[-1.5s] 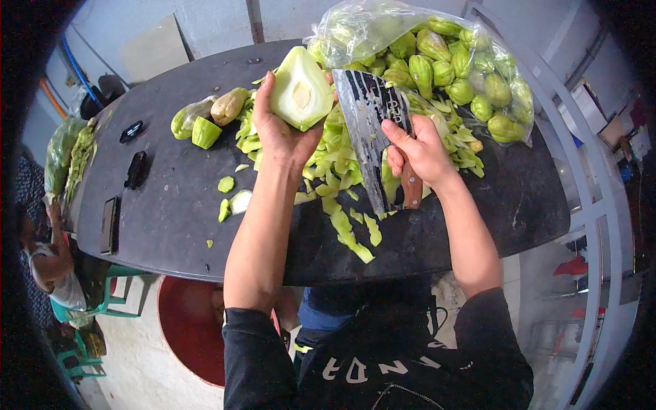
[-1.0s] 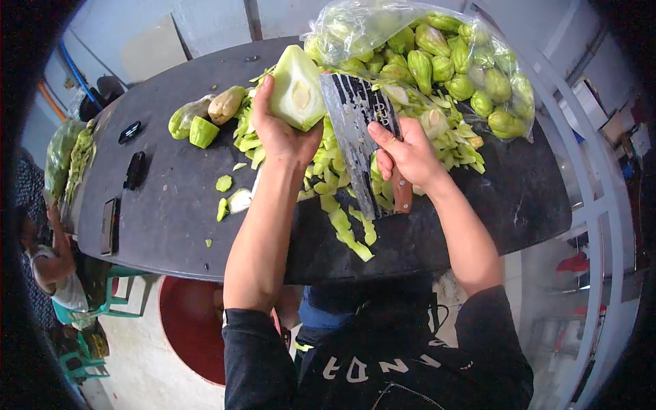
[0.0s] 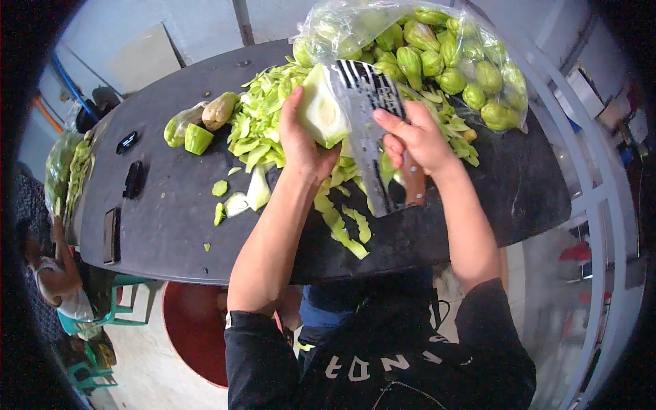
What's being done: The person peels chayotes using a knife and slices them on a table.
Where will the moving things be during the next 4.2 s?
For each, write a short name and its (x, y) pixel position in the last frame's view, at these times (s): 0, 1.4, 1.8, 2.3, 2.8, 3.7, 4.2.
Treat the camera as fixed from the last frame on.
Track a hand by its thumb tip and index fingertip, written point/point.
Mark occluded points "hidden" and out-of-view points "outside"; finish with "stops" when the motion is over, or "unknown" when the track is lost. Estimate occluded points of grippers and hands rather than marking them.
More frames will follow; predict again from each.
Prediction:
cleaver with wooden handle: (373, 131) (282, 121) (292, 113) (331, 118) (363, 107) (357, 133) (353, 124)
peeled chayote half: (321, 107) (267, 92) (280, 90) (274, 84) (281, 99) (296, 106) (320, 117)
left hand: (292, 89)/(324, 80) (241, 98)/(235, 73) (265, 89)/(249, 62) (275, 87)/(251, 56) (248, 85)/(271, 65) (262, 87)/(280, 58) (292, 90)/(307, 66)
right hand: (376, 113)/(384, 130) (311, 160)/(316, 145) (320, 154)/(324, 137) (342, 125)/(347, 121) (370, 106)/(379, 126) (359, 120)/(374, 139) (355, 119)/(369, 137)

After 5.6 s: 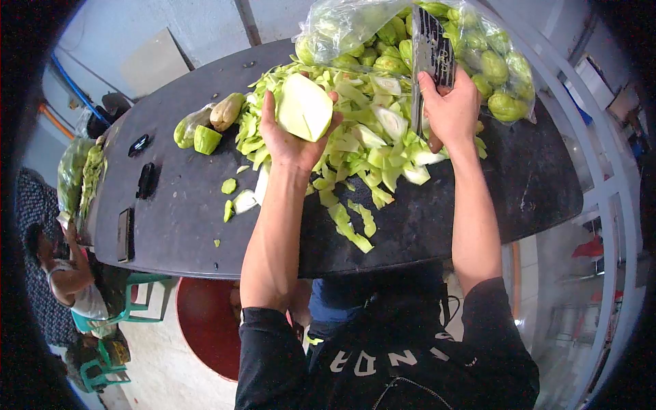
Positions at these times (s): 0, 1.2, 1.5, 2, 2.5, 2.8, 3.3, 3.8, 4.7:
cleaver with wooden handle: (433, 64) (463, 81) (488, 105) (503, 85) (436, 60) (349, 105) (353, 62) (298, 147) (300, 144)
whole green chayote: hidden hidden hidden (419, 68) (368, 61) (343, 77) (277, 94) (282, 113) (297, 106)
left hand: (268, 93)/(306, 74) (269, 309)/(274, 306) (338, 199)/(330, 167) (412, 73)/(424, 51) (383, 69)/(362, 52) (338, 107)/(317, 76) (225, 83)/(261, 64) (302, 122)/(280, 102) (318, 129)/(290, 95)
right hand: (422, 75)/(431, 77) (465, 75)/(472, 79) (498, 78)/(502, 81) (499, 97)/(501, 86) (456, 100)/(460, 91) (391, 126)/(389, 108) (388, 92)/(387, 81) (341, 148)/(328, 140) (344, 144)/(338, 138)

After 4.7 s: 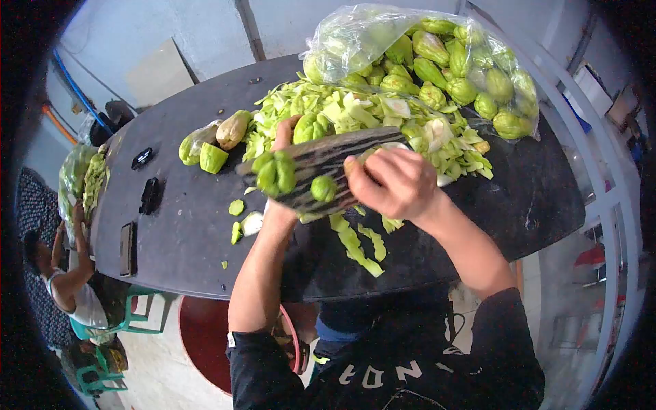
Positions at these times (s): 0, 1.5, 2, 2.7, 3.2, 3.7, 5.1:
cleaver with wooden handle: (316, 172) (320, 170) (307, 180) (331, 165) (338, 163) (350, 124) (329, 158)
whole green chayote: (311, 131) (292, 141) (291, 149) (288, 162) (293, 160) (304, 155) (290, 162)
left hand: (331, 155)/(303, 119) (271, 135)/(307, 134) (264, 145)/(297, 132) (265, 137)/(298, 126) (270, 140)/(299, 123) (281, 138)/(315, 122) (260, 144)/(294, 119)
right hand: (360, 173)/(355, 167) (362, 177)/(358, 168) (344, 184)/(342, 176) (366, 176)/(363, 169) (371, 175)/(371, 169) (382, 150)/(386, 144) (365, 171)/(366, 164)

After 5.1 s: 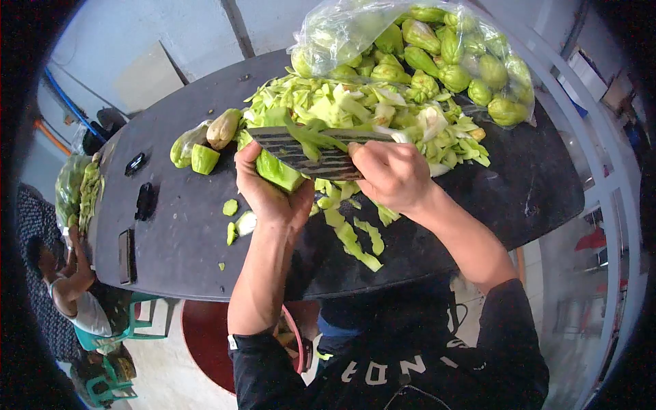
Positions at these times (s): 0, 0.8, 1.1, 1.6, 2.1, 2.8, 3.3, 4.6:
cleaver with wooden handle: (320, 153) (299, 188) (292, 200) (323, 159) (323, 154) (292, 195) (311, 172) (346, 117)
whole green chayote: (279, 159) (280, 144) (289, 145) (275, 150) (278, 152) (286, 143) (283, 136) (297, 151)
left hand: (248, 143)/(282, 114) (248, 140)/(283, 118) (257, 143)/(296, 126) (245, 142)/(277, 117) (248, 140)/(274, 112) (257, 141)/(289, 124) (250, 145)/(278, 121) (265, 137)/(295, 118)
right hand: (357, 164)/(358, 157) (342, 188)/(337, 180) (334, 188)/(324, 189) (358, 164)/(355, 157) (360, 160)/(366, 160) (332, 185)/(324, 187) (352, 178)/(350, 167) (377, 137)/(384, 134)

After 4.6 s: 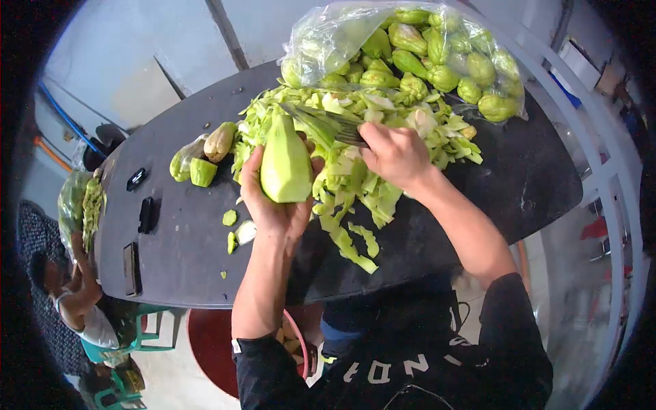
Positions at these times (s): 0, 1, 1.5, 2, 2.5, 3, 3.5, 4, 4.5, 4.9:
cleaver with wooden handle: (333, 125) (307, 176) (316, 167) (325, 120) (325, 133) (295, 202) (308, 178) (317, 174) (332, 124) (292, 198)
whole green chayote: (286, 161) (276, 148) (276, 157) (295, 163) (292, 167) (275, 158) (273, 152) (266, 157) (275, 159) (272, 164)
left hand: (255, 149)/(283, 130) (247, 152)/(282, 139) (246, 158)/(279, 138) (269, 149)/(297, 134) (262, 150)/(293, 136) (244, 149)/(283, 133) (245, 148)/(276, 131) (235, 153)/(267, 122) (245, 142)/(277, 124) (244, 151)/(271, 139)
right hand: (364, 142)/(370, 139) (339, 176)/(336, 172) (350, 172)/(353, 169) (358, 139)/(364, 136) (355, 148)/(361, 147) (329, 196)/(324, 197) (343, 181)/(341, 173) (349, 179)/(348, 175) (366, 147)/(370, 139) (328, 200)/(326, 194)

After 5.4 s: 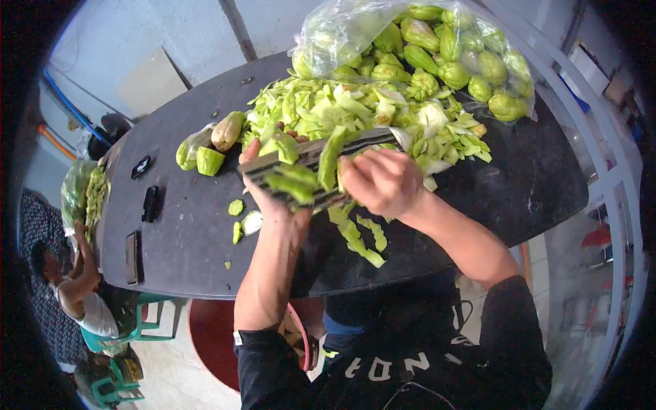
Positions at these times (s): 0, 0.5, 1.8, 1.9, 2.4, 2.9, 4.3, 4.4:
cleaver with wooden handle: (313, 169) (310, 186) (310, 179) (303, 190) (310, 176) (326, 162) (313, 172) (322, 165)
whole green chayote: (279, 150) (280, 147) (284, 147) (287, 149) (289, 146) (284, 141) stops
left hand: (250, 142)/(281, 125) (253, 138)/(284, 116) (255, 139)/(292, 130) (256, 140)/(294, 130) (259, 142)/(294, 130) (256, 143)/(286, 123) (259, 139)/(294, 124) (261, 138)/(295, 126)
right hand: (351, 176)/(349, 167) (355, 188)/(354, 179) (351, 181)/(348, 174) (340, 185)/(339, 185) (345, 176)/(346, 173) (361, 166)/(369, 166) (352, 180)/(350, 170) (356, 173)/(354, 161)

